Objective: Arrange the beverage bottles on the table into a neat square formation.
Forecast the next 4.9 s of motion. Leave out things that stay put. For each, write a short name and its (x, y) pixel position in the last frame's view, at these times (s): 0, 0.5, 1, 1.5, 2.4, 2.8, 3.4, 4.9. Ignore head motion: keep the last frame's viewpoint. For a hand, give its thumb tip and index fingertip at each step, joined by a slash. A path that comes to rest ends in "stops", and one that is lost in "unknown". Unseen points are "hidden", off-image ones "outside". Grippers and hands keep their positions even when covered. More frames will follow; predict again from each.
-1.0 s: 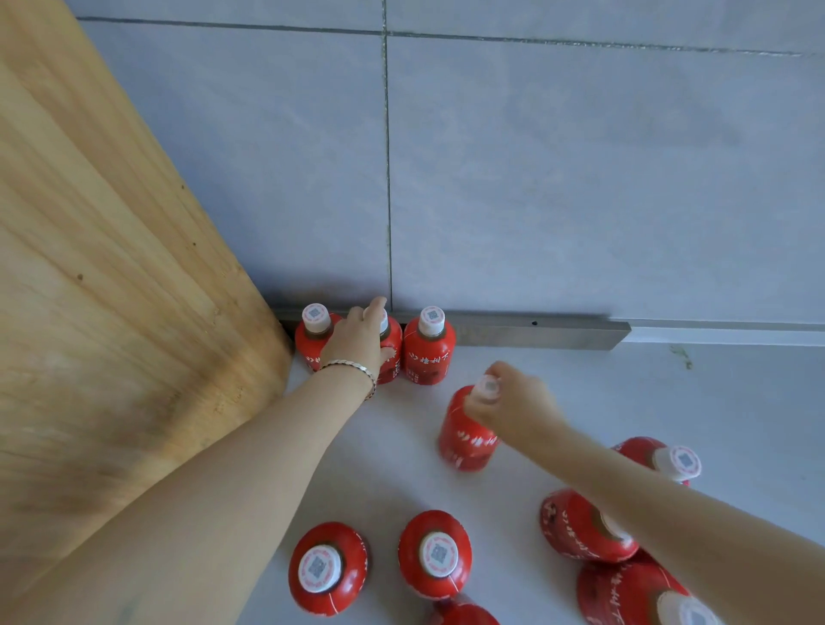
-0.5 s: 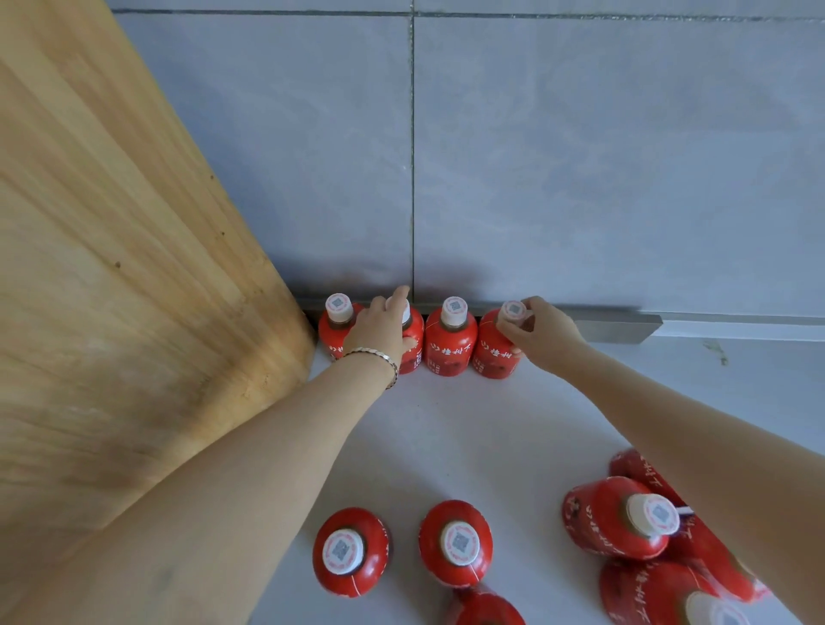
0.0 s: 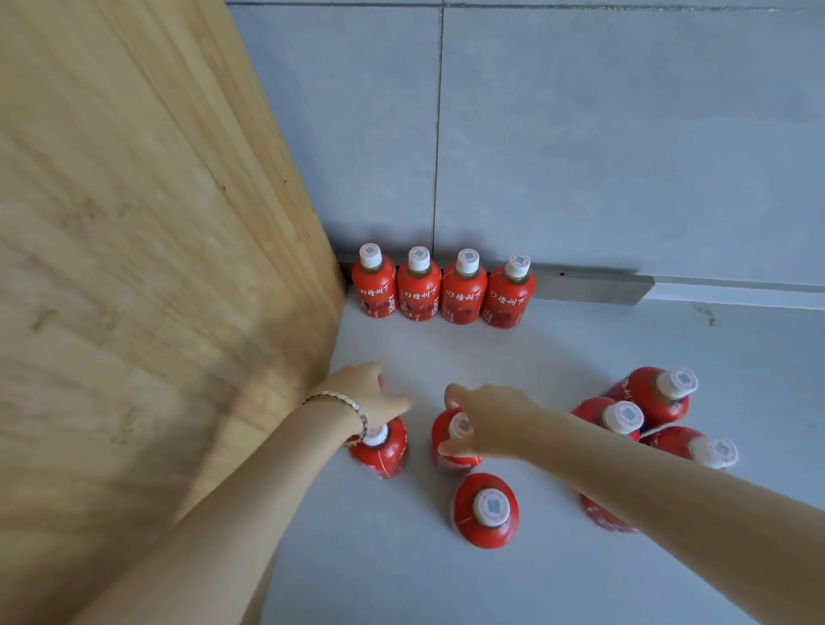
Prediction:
red bottle with white cap: (379, 447) (367, 368) (369, 325) (366, 319) (362, 311) stops
red bottle with white cap: (455, 441) (454, 420) (413, 321) (411, 322) (409, 314) stops
red bottle with white cap: (485, 509) (485, 509) (485, 509) (485, 509) (471, 428) (460, 332) (461, 329) (459, 323)
red bottle with white cap: (603, 421) (603, 421) (603, 421) (603, 421) (590, 428) (573, 411) (506, 331) (509, 329)
red bottle with white cap: (607, 512) (607, 512) (607, 512) (607, 512) (607, 512) (607, 512) (607, 512) (486, 454)
left hand: (408, 399)/(383, 395) (374, 341)/(355, 336) (380, 310)/(353, 305) (376, 307)/(349, 289) (494, 409)/(478, 401) (472, 305)/(462, 286) (468, 330)/(473, 280) (507, 458)/(497, 427)
right hand: (438, 443)/(448, 403) (444, 391)/(461, 373) (403, 302)/(422, 296) (410, 325)/(432, 299) (583, 406)/(591, 385) (566, 389)/(574, 367) (493, 327)/(535, 285) (572, 456)/(565, 426)

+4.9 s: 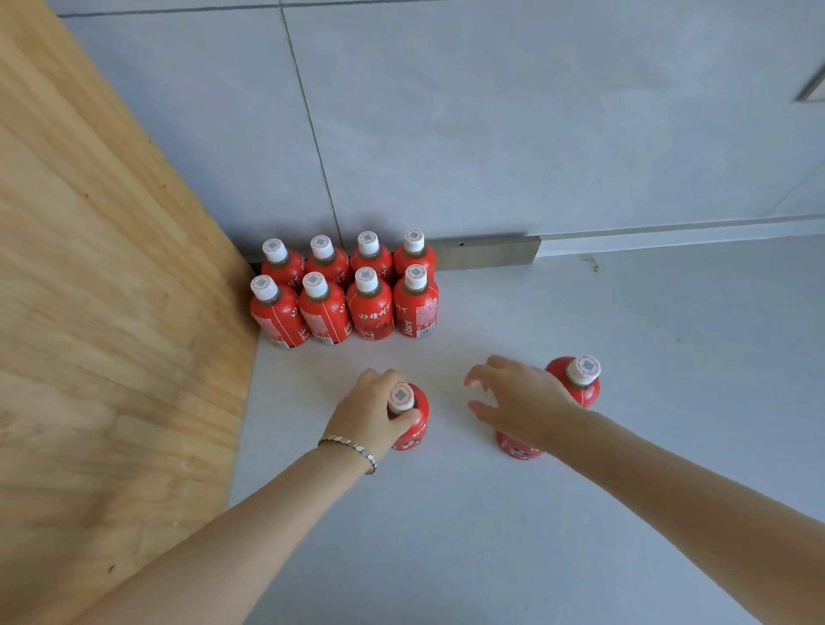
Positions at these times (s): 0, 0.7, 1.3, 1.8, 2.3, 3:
red bottle with white cap: (406, 415) (296, 348) (293, 343) (283, 339) stops
red bottle with white cap: (520, 439) (386, 375) (343, 341) (352, 344) stops
red bottle with white cap: (572, 381) (572, 381) (572, 381) (556, 390) (406, 347) (388, 339)
left hand: (415, 410)/(405, 386) (304, 345)/(282, 331) (309, 345)/(280, 315) (359, 343)/(340, 306) (358, 340)/(341, 301) (351, 335)/(336, 296)
right hand: (466, 395)/(462, 373) (379, 357)/(391, 343) (345, 351)/(355, 330) (546, 386)/(556, 360) (404, 339)/(404, 326) (409, 370)/(414, 369)

